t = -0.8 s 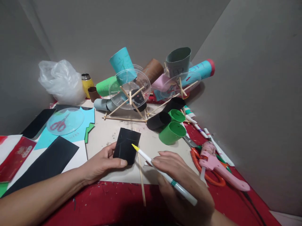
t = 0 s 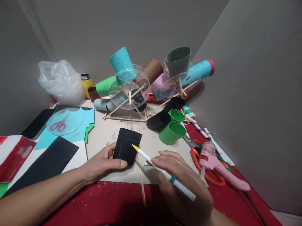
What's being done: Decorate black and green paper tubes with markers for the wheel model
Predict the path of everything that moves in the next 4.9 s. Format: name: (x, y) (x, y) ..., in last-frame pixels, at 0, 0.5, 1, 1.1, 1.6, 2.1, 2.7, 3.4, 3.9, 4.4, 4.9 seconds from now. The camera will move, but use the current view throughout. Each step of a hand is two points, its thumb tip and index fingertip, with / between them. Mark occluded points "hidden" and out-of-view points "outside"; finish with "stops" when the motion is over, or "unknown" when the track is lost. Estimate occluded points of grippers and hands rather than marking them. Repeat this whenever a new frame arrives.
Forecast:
white marker with yellow tip: (164, 172) (166, 168) (162, 175) (163, 172) (159, 176) (158, 178) (159, 175) (162, 177) (161, 174) (164, 172) (166, 169)
right hand: (160, 172)/(152, 165) (162, 166)/(154, 161) (161, 174)/(151, 168) (160, 172)/(151, 166) (157, 175)/(147, 169) (156, 177)/(147, 172) (156, 174)/(147, 168) (160, 178)/(150, 171) (158, 174)/(149, 168) (160, 171)/(151, 165) (163, 167)/(154, 162)

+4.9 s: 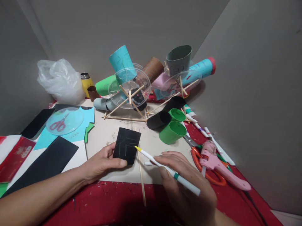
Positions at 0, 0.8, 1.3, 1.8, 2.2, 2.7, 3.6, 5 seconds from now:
white marker with yellow tip: (167, 169) (168, 169) (168, 170) (167, 175) (168, 179) (164, 178) (166, 175) (166, 178)
right hand: (163, 167)/(154, 162) (163, 165)/(155, 162) (163, 167)/(155, 164) (162, 171)/(155, 170) (163, 177)/(155, 172) (160, 176)/(153, 171) (162, 173)/(153, 167) (161, 175)/(154, 172)

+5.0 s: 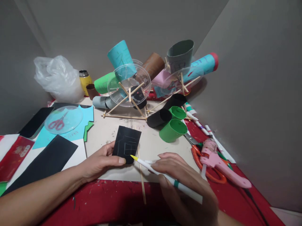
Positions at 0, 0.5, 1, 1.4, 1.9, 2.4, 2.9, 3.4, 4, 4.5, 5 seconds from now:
black paper tube: (126, 144) (126, 144) (131, 157) (142, 173) (148, 173) (142, 172) (123, 145) (125, 142) (127, 131) (137, 152) (129, 157)
white marker with yellow tip: (167, 178) (171, 176) (194, 158) (181, 164) (191, 174) (182, 178) (177, 171) (163, 155) (162, 147) (166, 141) (160, 157)
left hand: (128, 161)/(133, 148) (127, 160)/(133, 147) (122, 179)/(135, 164) (122, 183)/(141, 171) (143, 201)/(129, 143) (145, 196)/(122, 139) (128, 168)/(108, 133) (126, 162)/(98, 130) (131, 142)/(110, 115) (140, 170)/(113, 134) (137, 176)/(111, 132)
right hand: (162, 174)/(154, 171) (165, 172)/(157, 171) (176, 164)/(177, 151) (173, 166)/(164, 157) (180, 172)/(173, 165) (170, 183)/(163, 169) (167, 177)/(163, 158) (152, 155)/(152, 144) (151, 149)/(152, 137) (156, 144)/(153, 130) (148, 164)/(146, 146)

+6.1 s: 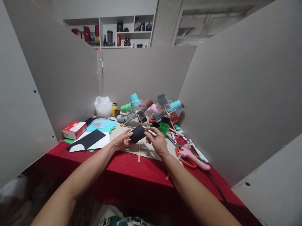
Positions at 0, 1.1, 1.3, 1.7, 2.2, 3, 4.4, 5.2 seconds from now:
white marker with yellow tip: hidden (155, 130) (154, 129) (152, 131) (148, 131) (157, 131) (160, 134) (158, 134)
left hand: (134, 133)/(132, 129) (135, 134)/(134, 130) (135, 134)/(134, 130) (138, 138)/(134, 130) (139, 145)/(141, 134) (137, 139)/(137, 131) (132, 132)/(136, 134) (135, 136)/(135, 131)

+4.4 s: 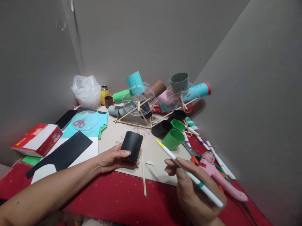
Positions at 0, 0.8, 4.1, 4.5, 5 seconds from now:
black paper tube: (131, 147) (134, 150) (129, 144) (145, 159) (145, 165)
white marker with yellow tip: (189, 173) (185, 174) hidden (182, 160) (173, 164)
left hand: (131, 154)/(136, 148) (137, 163)/(134, 139) (120, 139)/(137, 145) (135, 165)/(146, 154) (137, 182)/(148, 164)

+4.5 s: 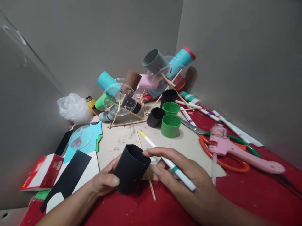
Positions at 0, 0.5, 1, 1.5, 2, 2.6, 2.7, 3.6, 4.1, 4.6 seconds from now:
black paper tube: (131, 169) (134, 176) (133, 179) (131, 173) (124, 159) (127, 157) stops
white marker with yellow tip: (168, 161) (160, 168) (158, 167) (158, 163) (157, 175) (149, 173) stops
left hand: (120, 182)/(138, 159) (128, 199)/(144, 170) (132, 208)/(145, 176) (130, 199)/(144, 168) (128, 178)/(132, 158) (131, 177)/(133, 157) stops
right hand: (156, 164)/(147, 155) (149, 172)/(144, 170) (147, 171)/(143, 168) (149, 164)/(144, 158) (155, 179)/(145, 173) (149, 177)/(144, 173) (149, 178)/(142, 174) (146, 173)/(141, 170) (146, 173)/(139, 170) (148, 172)/(138, 169)

